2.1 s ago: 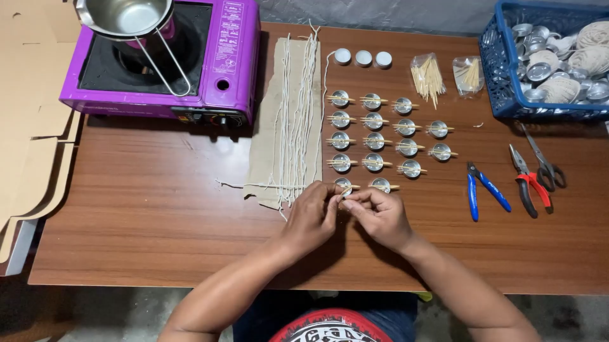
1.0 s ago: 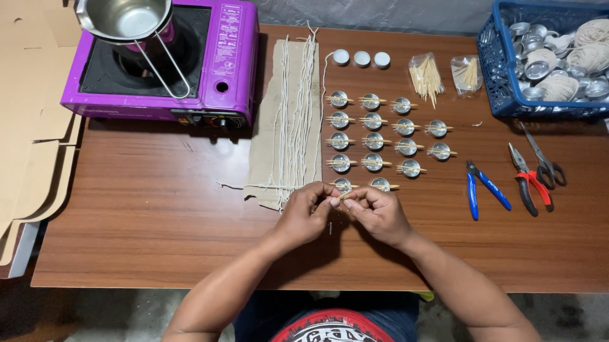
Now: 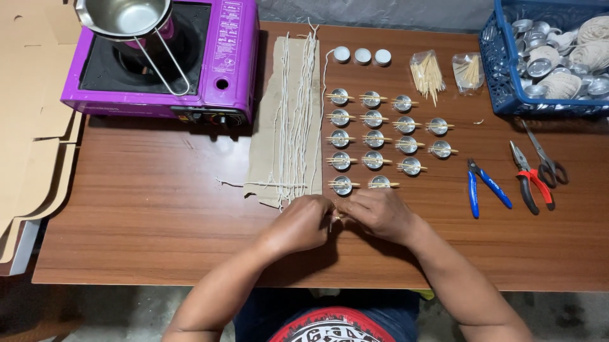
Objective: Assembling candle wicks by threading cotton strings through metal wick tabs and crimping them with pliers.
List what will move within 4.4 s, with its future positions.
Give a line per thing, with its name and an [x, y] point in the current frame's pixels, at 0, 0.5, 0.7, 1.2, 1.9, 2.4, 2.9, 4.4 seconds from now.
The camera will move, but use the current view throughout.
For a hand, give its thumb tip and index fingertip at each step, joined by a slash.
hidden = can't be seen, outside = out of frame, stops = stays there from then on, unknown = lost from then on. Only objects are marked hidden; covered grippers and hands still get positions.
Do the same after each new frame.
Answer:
pair of wooden toothpicks: [337, 215] [337, 201] [341, 194] [341, 194] [343, 192] [349, 198] [354, 197] [344, 193]
blue-handled wire cutters: [481, 184] [481, 184] [481, 184] [481, 184] [481, 184] [481, 184] [479, 180] [351, 226]
tangle of thin wire: hidden hidden hidden hidden hidden hidden [381, 217] [375, 199]
left hand: [326, 225]/[328, 222] [334, 206]/[336, 199] [335, 195]/[337, 193] [339, 196]/[344, 196] [338, 194]/[340, 196] [343, 200]/[349, 201] [349, 203]/[349, 202] [341, 193]/[343, 192]
right hand: [340, 217]/[345, 210] [343, 204]/[340, 200] [344, 200]/[340, 198] [344, 200]/[343, 198] [344, 199]/[343, 197] [355, 207]/[355, 199] [464, 193]/[492, 188] [365, 237]/[345, 227]

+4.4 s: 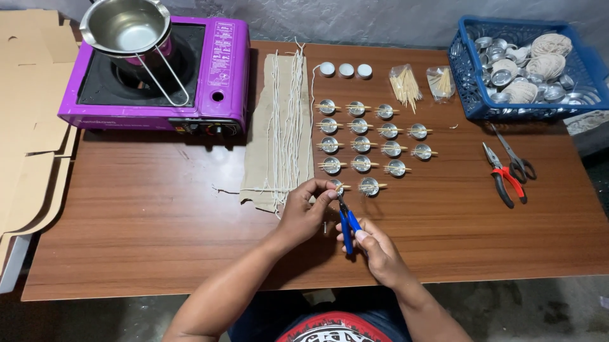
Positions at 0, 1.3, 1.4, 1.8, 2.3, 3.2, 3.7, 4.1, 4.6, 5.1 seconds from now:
pair of wooden toothpicks: [338, 192] [338, 191] [338, 191] [338, 191] [338, 191] [333, 184] [318, 172] stops
blue-handled wire cutters: [346, 220] [346, 220] [345, 220] [345, 220] [347, 223] [367, 220] [463, 172] stops
tangle of thin wire: [366, 196] [364, 195] [363, 194] [363, 194] [360, 194] [356, 196] [357, 197] [357, 197] [350, 199] [367, 207]
left hand: [335, 192]/[336, 191] [334, 190]/[336, 191] [335, 191]/[335, 192] [335, 191]/[337, 192] [337, 191]/[337, 192] [330, 187]/[332, 187] [315, 175]/[316, 173] stops
right hand: [359, 232]/[340, 226] [358, 231]/[337, 225] [358, 230]/[339, 224] [357, 229]/[338, 224] [355, 230]/[340, 227] [372, 232]/[362, 234] [457, 184]/[476, 172] [429, 187]/[435, 179] [353, 208]/[352, 195] [364, 216]/[364, 214]

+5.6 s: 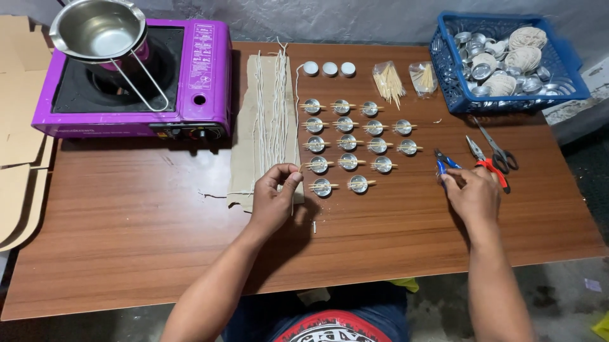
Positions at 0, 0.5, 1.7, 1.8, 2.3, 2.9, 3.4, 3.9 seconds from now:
tealight cup with toothpick wick holder: [358, 184] [358, 184] [359, 184] [359, 184] [373, 171] [398, 108] stops
right hand: [447, 180]/[451, 170] [397, 190]/[400, 177] [357, 196]/[362, 178] [357, 196]/[362, 178] [371, 182]/[376, 167] [396, 117]/[402, 105] [397, 116]/[401, 104] [385, 91]/[387, 77]

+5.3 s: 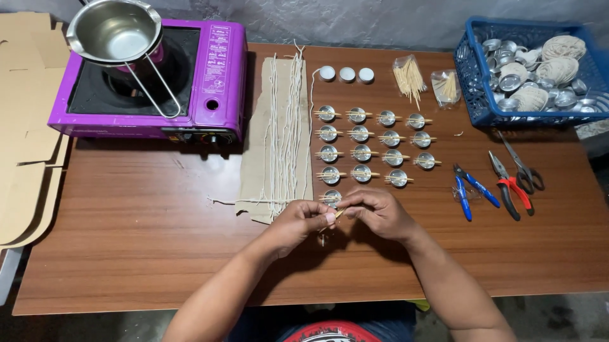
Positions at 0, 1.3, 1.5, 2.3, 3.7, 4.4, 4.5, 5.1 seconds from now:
pair of wooden toothpicks: [338, 215] [337, 211] [336, 212] [338, 210] [326, 191] [322, 185] [324, 184] [327, 187]
red and black needle-nose pliers: [507, 181] [507, 181] [507, 181] [507, 181] [500, 160] [365, 207] [367, 206] [359, 209]
left hand: [337, 217]/[337, 219] [335, 217]/[336, 214] [333, 214]/[334, 213] [333, 221]/[336, 216] [323, 198]/[325, 194] [321, 195]/[319, 187] [321, 195]/[319, 187] [325, 195]/[324, 190]
right hand: [343, 209]/[337, 203] [343, 205]/[341, 207] [342, 205]/[341, 207] [345, 204]/[345, 205] [497, 166]/[483, 162] [371, 222]/[361, 228] [367, 221]/[366, 227] [357, 225]/[371, 225]

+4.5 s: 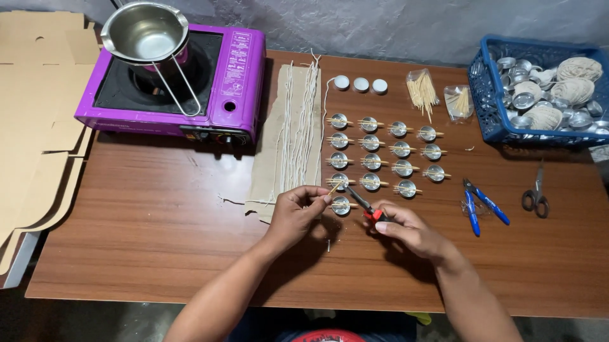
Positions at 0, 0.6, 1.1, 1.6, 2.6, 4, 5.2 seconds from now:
left hand: [330, 200]/[328, 193] [334, 201]/[333, 196] [336, 200]/[334, 195] [332, 203]/[333, 199] [334, 207]/[336, 205] stops
right hand: [375, 228]/[374, 235] [363, 233]/[378, 233] [364, 231]/[378, 231] [363, 232]/[375, 232] [366, 231]/[376, 232] [363, 241]/[378, 236] [367, 237]/[375, 234]

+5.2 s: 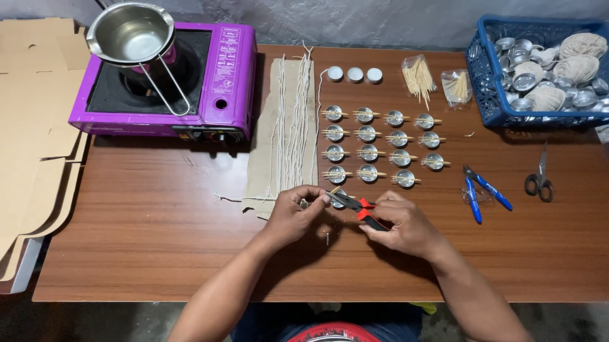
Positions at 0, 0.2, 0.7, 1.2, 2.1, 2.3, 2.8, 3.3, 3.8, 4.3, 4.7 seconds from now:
pair of wooden toothpicks: [333, 192] [334, 192] [336, 195] [337, 212] [338, 227] [338, 227] [338, 227] stops
red and black needle-nose pliers: [364, 210] [365, 210] [367, 211] [368, 217] [368, 227] stops
left hand: [328, 201]/[330, 199] [329, 200]/[330, 199] [331, 202]/[332, 201] [334, 220]/[335, 223] [334, 237]/[336, 238] stops
right hand: [364, 230]/[372, 226] [365, 230]/[375, 227] [368, 229]/[379, 227] [370, 236]/[379, 230] [371, 246]/[375, 239] [372, 246]/[377, 239] [369, 248]/[375, 241] stops

